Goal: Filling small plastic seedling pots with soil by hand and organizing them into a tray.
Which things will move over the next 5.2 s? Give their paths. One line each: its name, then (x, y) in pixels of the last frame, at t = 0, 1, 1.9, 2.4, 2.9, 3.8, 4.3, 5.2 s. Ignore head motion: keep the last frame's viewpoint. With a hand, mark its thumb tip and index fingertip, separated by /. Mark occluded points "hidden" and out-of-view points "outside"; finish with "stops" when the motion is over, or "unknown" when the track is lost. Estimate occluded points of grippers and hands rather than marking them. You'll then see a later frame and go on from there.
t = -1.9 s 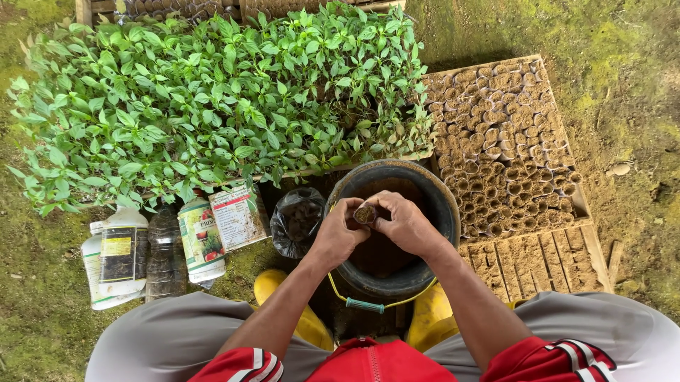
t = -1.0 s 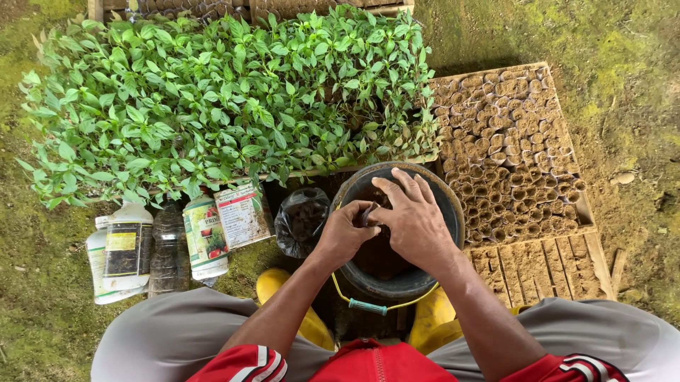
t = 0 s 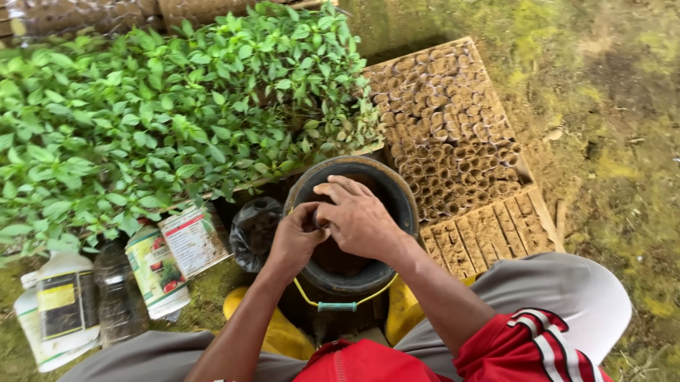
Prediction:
small clear plastic seedling pot: (313, 221) (316, 221) (321, 223) (322, 226) (329, 230) (318, 223) (319, 227) (323, 218)
right hand: (332, 223)/(322, 221) (344, 211)/(323, 219) (328, 260)/(334, 252) (360, 183)/(356, 199) (346, 171)/(339, 199) (345, 206)/(321, 214) (339, 219)/(325, 225) (328, 215)/(325, 210)

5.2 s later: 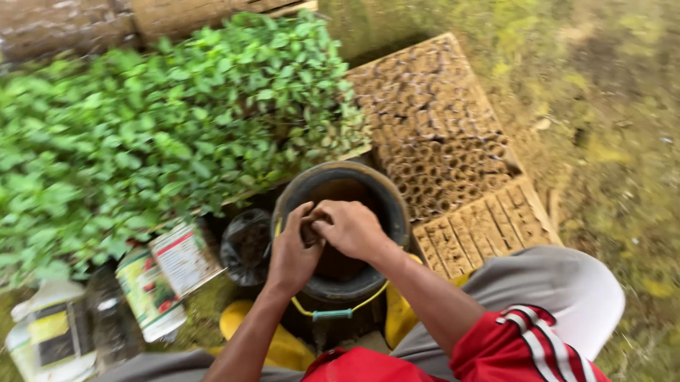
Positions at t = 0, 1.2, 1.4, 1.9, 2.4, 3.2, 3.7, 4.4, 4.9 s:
small clear plastic seedling pot: (311, 228) (514, 142) (507, 144) (499, 150) (506, 146) (495, 152) stops
small clear plastic seedling pot: hidden hidden hidden hidden hidden hidden hidden (271, 225) (332, 232)
left hand: (322, 242)/(312, 205) (325, 275)/(315, 251) (326, 276)/(316, 252) (326, 278)/(318, 253) (331, 275)/(321, 251) (293, 248)/(292, 247) (256, 245)/(246, 254) (264, 237)/(266, 240) (324, 244)/(328, 240)
right hand: (315, 225)/(313, 220) (508, 160)/(502, 158) (500, 160)/(497, 159) (497, 165)/(500, 167) (502, 168)/(500, 167) (481, 150)/(479, 141) (456, 162)/(442, 142) (406, 196)/(396, 187) (339, 225)/(337, 229)

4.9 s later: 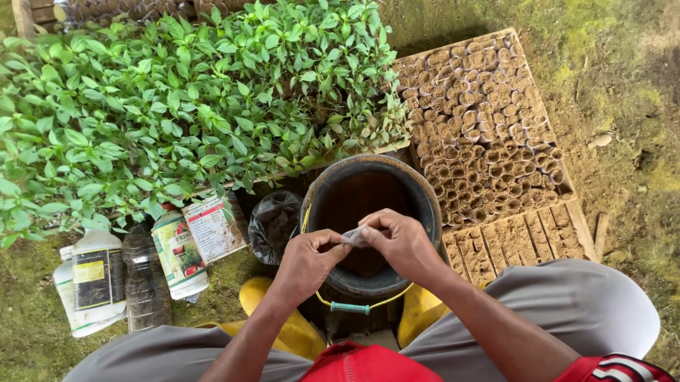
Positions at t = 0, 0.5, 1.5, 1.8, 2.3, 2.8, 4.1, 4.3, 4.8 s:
left hand: (344, 247)/(349, 244) (347, 238)/(351, 237) (335, 231)/(342, 232) (331, 243)/(346, 223) (341, 230)/(346, 232) (341, 235)/(344, 234) (349, 246)/(355, 232) (350, 249)/(355, 229) (350, 249)/(356, 223)

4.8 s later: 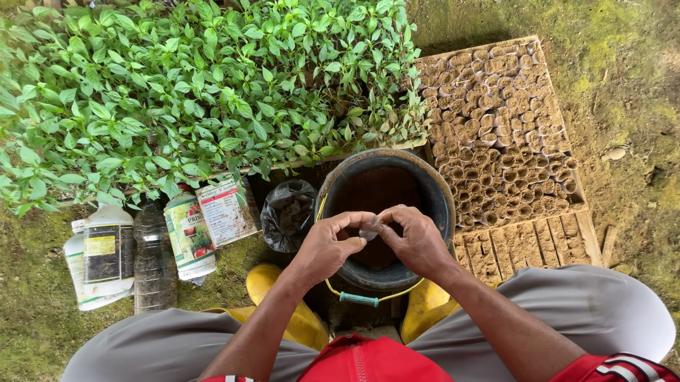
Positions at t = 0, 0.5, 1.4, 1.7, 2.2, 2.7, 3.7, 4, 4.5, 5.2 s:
left hand: (362, 242)/(369, 216) (357, 244)/(369, 216) (350, 229)/(352, 217) (349, 221)/(352, 224) (346, 230)/(348, 231) (336, 231)/(341, 228) (342, 242)/(343, 238) (350, 248)/(361, 236) (356, 249)/(368, 230) (353, 255)/(366, 233)

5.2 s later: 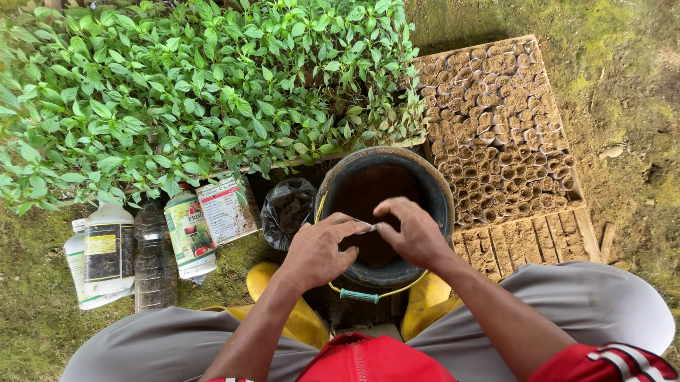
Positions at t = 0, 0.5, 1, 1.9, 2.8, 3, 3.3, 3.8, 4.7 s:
small clear plastic seedling pot: (367, 228) (362, 232) (359, 227) (357, 217) (359, 216) (357, 215) (360, 215) (356, 211) (349, 216)
left hand: (356, 252)/(368, 231) (356, 253)/(366, 239) (355, 244)/(363, 232) (357, 241)/(363, 234) (354, 237)/(358, 223) (352, 234)/(360, 217) (357, 231)/(366, 217) (358, 227)/(352, 201) (362, 224)/(362, 209)
right hand: (381, 227)/(379, 215) (369, 201)/(382, 186) (378, 202)/(380, 209) (375, 173)/(363, 194) (378, 214)/(361, 216) (377, 213)/(360, 207) (362, 224)/(357, 210) (351, 223)/(351, 208) (382, 207)/(351, 208)

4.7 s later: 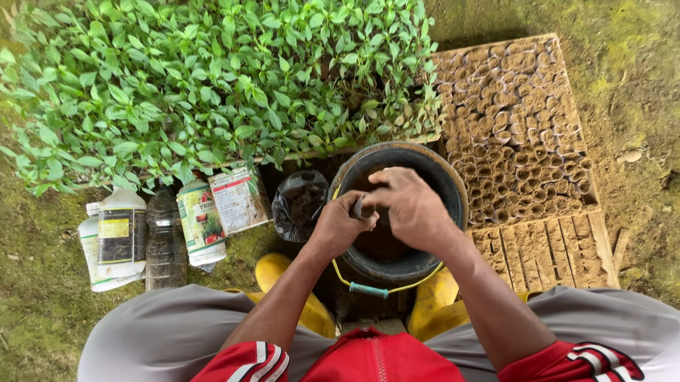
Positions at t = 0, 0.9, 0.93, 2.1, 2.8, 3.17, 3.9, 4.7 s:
small clear plastic seedling pot: (362, 210) (367, 213) (367, 213) (373, 218) (378, 220) (376, 220) (365, 208) (380, 207)
left hand: (373, 219)/(374, 204) (382, 227)/(380, 205) (382, 227)/(379, 205) (380, 231)/(381, 211) (388, 233)/(386, 216) (389, 233)/(385, 222) (376, 219)/(375, 197) (386, 220)/(380, 186)
right hand: (396, 202)/(366, 202) (395, 188)/(390, 202) (399, 183)/(394, 197) (403, 155)/(390, 185) (398, 165)/(400, 205) (393, 170)/(394, 211) (393, 198)/(370, 206) (394, 200)/(386, 195)

